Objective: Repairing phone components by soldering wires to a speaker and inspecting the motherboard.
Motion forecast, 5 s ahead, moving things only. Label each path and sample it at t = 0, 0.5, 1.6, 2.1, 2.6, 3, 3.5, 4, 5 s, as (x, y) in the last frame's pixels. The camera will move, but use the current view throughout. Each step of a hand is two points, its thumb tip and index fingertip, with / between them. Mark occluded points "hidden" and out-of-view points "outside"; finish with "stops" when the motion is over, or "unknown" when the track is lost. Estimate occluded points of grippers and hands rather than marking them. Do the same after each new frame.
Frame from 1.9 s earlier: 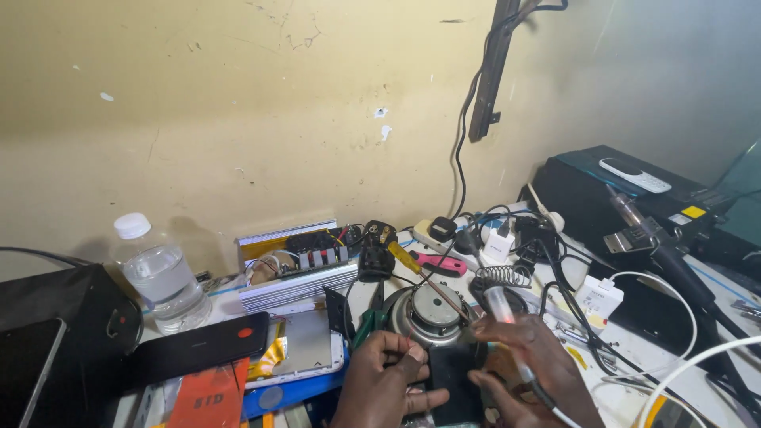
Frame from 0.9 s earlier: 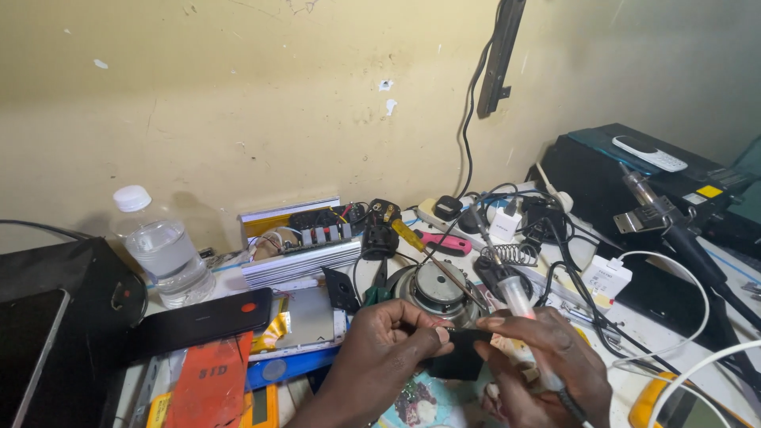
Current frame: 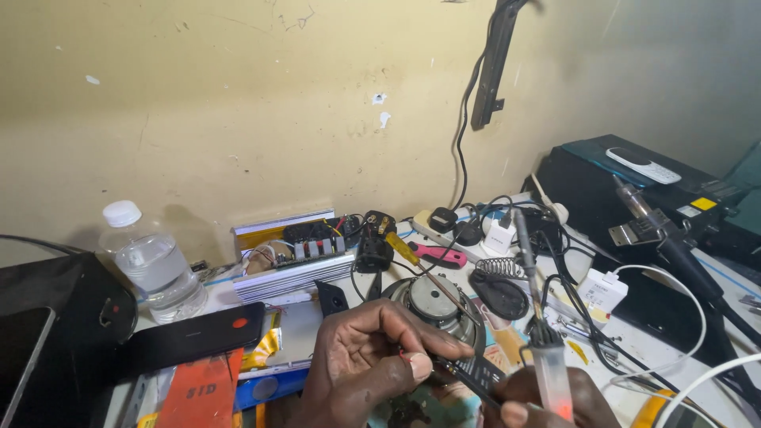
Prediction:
soldering iron with translucent handle: (549, 366) (547, 380) (588, 326) (497, 348) (491, 333) (526, 321) (579, 368) (571, 393) (571, 402)
flat black phone battery: (476, 376) (491, 362) (462, 384) (450, 398) (446, 385) (450, 405) (451, 405) (450, 410) (451, 414)
thin red and black wire lead: (402, 353) (412, 353) (418, 367) (413, 365) (414, 368) (416, 372) stops
left hand: (425, 354)/(426, 355) (442, 354)/(437, 355) (444, 364)/(441, 359) (442, 364)/(438, 369) (443, 371)/(440, 376) (443, 372)/(438, 380) (436, 379)/(443, 375) stops
right hand: (508, 425)/(506, 390) (497, 418)/(506, 400) (612, 323)/(597, 312) (459, 402)/(465, 349) (447, 394)/(459, 330) (525, 333)/(526, 309) (587, 364)/(581, 356) (579, 391)/(573, 381) (576, 408)/(565, 391)

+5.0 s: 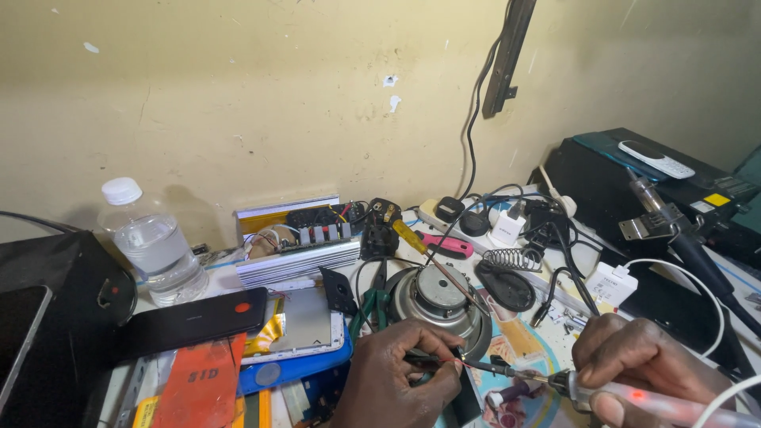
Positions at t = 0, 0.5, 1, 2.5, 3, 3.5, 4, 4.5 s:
soldering iron with translucent handle: (589, 388) (589, 394) (590, 395) (584, 337) (578, 335) (576, 335) (576, 341) (605, 314)
right hand: (594, 394)/(582, 377) (598, 404)/(585, 392) (596, 406)/(585, 394) (611, 336)/(587, 326) (600, 332)/(582, 324) (600, 330)/(582, 323) (603, 339)/(581, 329) (638, 313)/(618, 304)

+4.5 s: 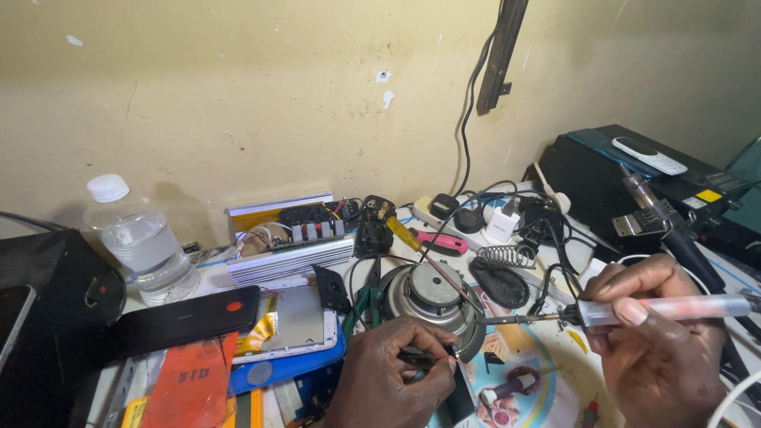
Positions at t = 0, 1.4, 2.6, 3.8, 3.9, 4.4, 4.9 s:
soldering iron with translucent handle: (599, 313) (495, 305) (590, 350) (581, 351) (580, 352) (570, 294) (590, 317)
right hand: (631, 312)/(612, 303) (466, 356)/(472, 321) (602, 349)/(593, 340) (598, 353)/(584, 347) (595, 350)/(581, 347) (573, 314)/(563, 282) (616, 309)/(591, 304)

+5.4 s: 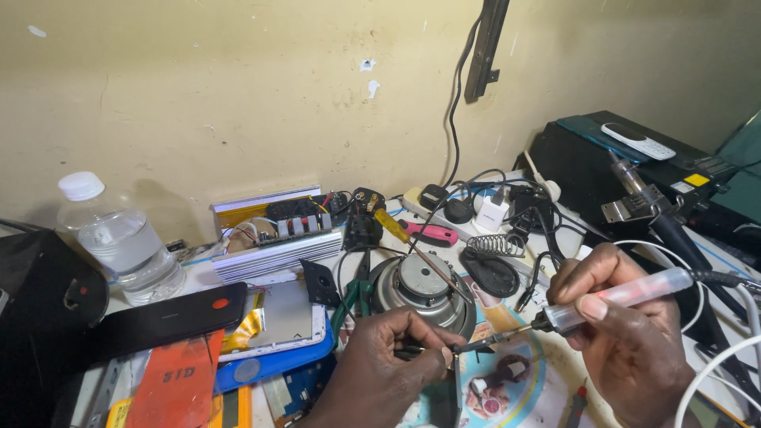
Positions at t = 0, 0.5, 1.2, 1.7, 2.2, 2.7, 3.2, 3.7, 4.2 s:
soldering iron with translucent handle: (565, 315) (564, 319) (595, 305) (620, 254) (549, 262) stops
flat black phone battery: (449, 390) (450, 391) (454, 392) (453, 388) (452, 397) (456, 390) (477, 373) (499, 352) (506, 316)
thin red and black wire lead: (411, 351) (413, 352) (416, 353) (415, 349) (415, 354) (414, 354) (411, 343) (420, 333) (431, 343)
left hand: (442, 353)/(436, 356) (445, 354)/(438, 359) (448, 355)/(443, 359) (446, 353)/(444, 360) (449, 355)/(445, 361) (452, 350)/(446, 358) (449, 332)/(445, 344) (455, 336)/(458, 324) (469, 350)/(465, 337)
right hand: (592, 305)/(570, 304) (589, 308)/(565, 307) (630, 305)/(601, 296) (633, 245)/(630, 249) (535, 263)/(529, 280) (450, 426)/(467, 383) (488, 359)/(493, 353) (497, 351)/(498, 340) (524, 354)/(523, 349)

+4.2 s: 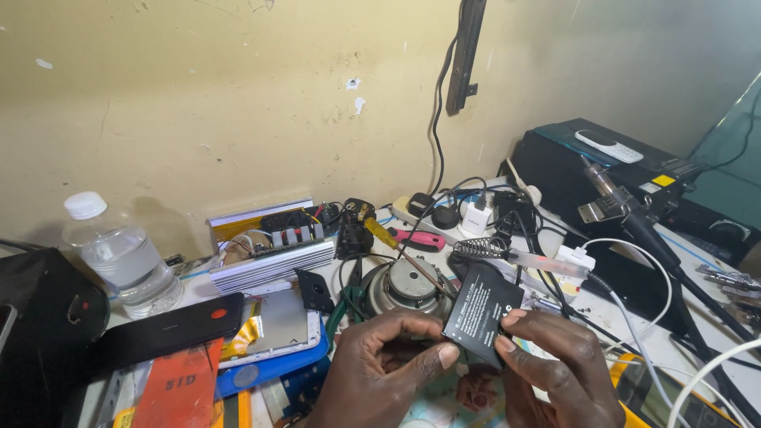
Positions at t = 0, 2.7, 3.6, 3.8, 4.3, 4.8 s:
opened smartphone with green motherboard: hidden (307, 380) (421, 255) (401, 245) (431, 349) (392, 340)
left hand: (451, 347)/(448, 336) (188, 423)/(182, 364) (404, 307)/(402, 280) (407, 308)/(399, 282) (430, 331)/(445, 334) (386, 302)/(390, 286)
right hand: (499, 347)/(498, 342) (334, 372)/(337, 323) (446, 288)/(464, 256) (437, 292)/(440, 277) (430, 274)/(430, 252) (414, 309)/(424, 283)

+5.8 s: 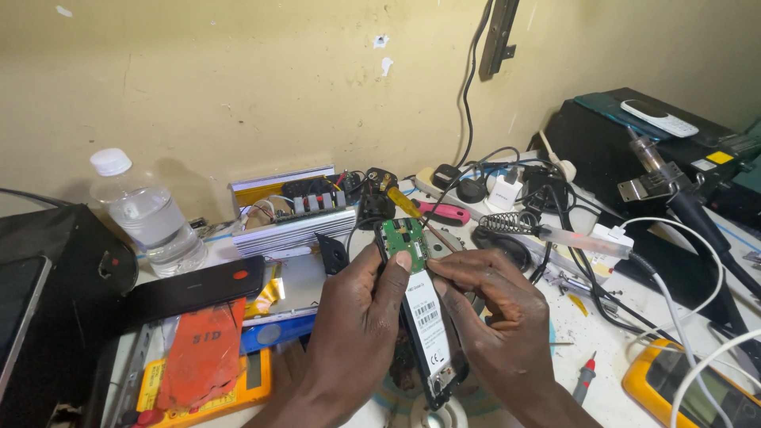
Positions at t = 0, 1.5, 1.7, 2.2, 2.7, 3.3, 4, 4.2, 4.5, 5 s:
opened smartphone with green motherboard: (422, 309) (425, 306) (416, 303) (414, 304) (425, 316) (395, 262) (362, 228) (364, 234) (363, 241) (366, 229)
left hand: (406, 255)/(401, 294) (419, 272)/(392, 309) (402, 257)/(399, 289) (415, 260)/(413, 274) (443, 276)/(439, 249) (403, 225)/(398, 216) (359, 189)/(359, 177) (360, 195)/(353, 190) (355, 206)/(347, 200) (364, 209)/(348, 174)
right hand: (439, 280)/(431, 262) (441, 288)/(438, 278) (438, 282)/(433, 263) (439, 282)/(427, 264) (449, 276)/(454, 244) (478, 257)/(474, 247) (419, 349)/(410, 353) (407, 368)/(389, 341) (414, 375)/(390, 342) (426, 343)/(436, 341)

